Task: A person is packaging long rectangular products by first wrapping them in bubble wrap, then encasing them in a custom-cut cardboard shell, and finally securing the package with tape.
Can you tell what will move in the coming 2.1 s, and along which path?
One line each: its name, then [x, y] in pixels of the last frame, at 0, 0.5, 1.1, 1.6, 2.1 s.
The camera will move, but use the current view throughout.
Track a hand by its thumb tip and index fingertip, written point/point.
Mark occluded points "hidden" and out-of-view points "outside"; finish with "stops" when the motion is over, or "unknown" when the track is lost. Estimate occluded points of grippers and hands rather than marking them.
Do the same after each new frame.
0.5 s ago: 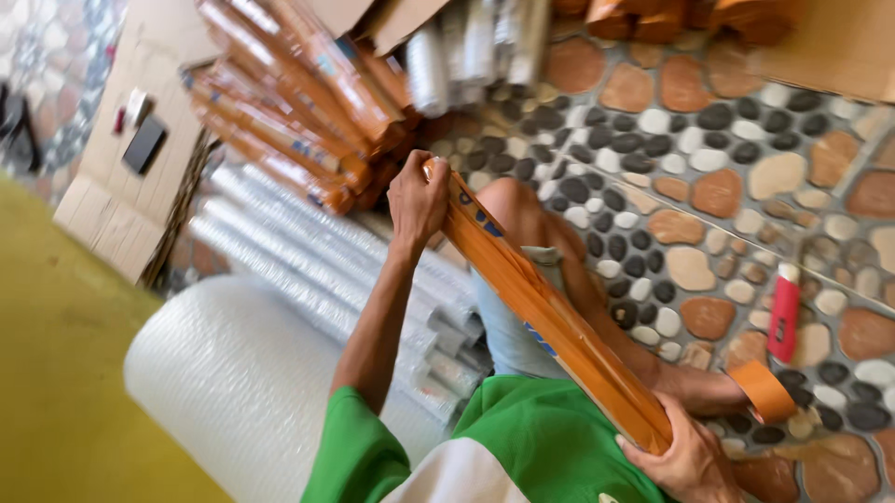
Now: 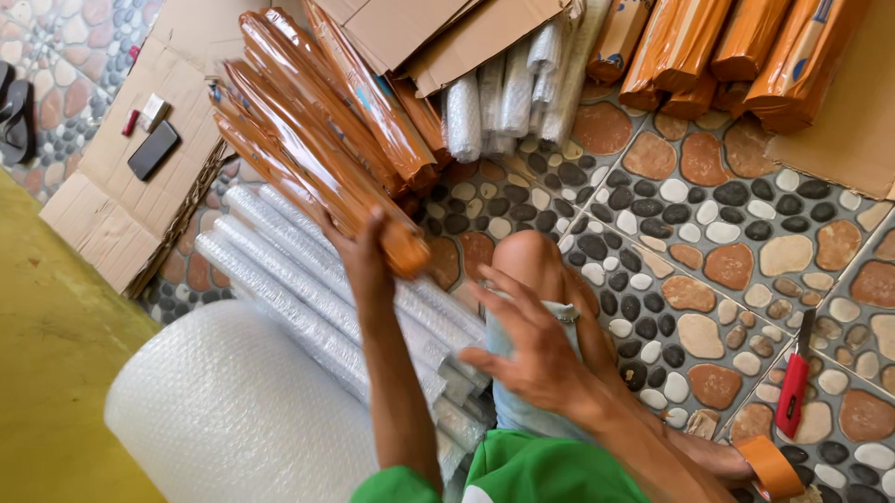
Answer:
long orange taped package: [319, 189] [291, 154] stops
creased brown cardboard sheet: [392, 20] outside [452, 17] [660, 338] [763, 337]
roll of orange packing tape: [771, 468] [766, 440] [879, 445] outside outside
red utility knife: [793, 384] [793, 384] [775, 368] outside outside
left hand: [377, 217]/[325, 212] [398, 84]/[374, 43] [475, 124]/[479, 117] outside [590, 330]/[631, 321]
right hand: [462, 364]/[472, 296] [740, 414]/[782, 416] [755, 381]/[782, 365] [766, 423]/[792, 400] [660, 454]/[704, 399]

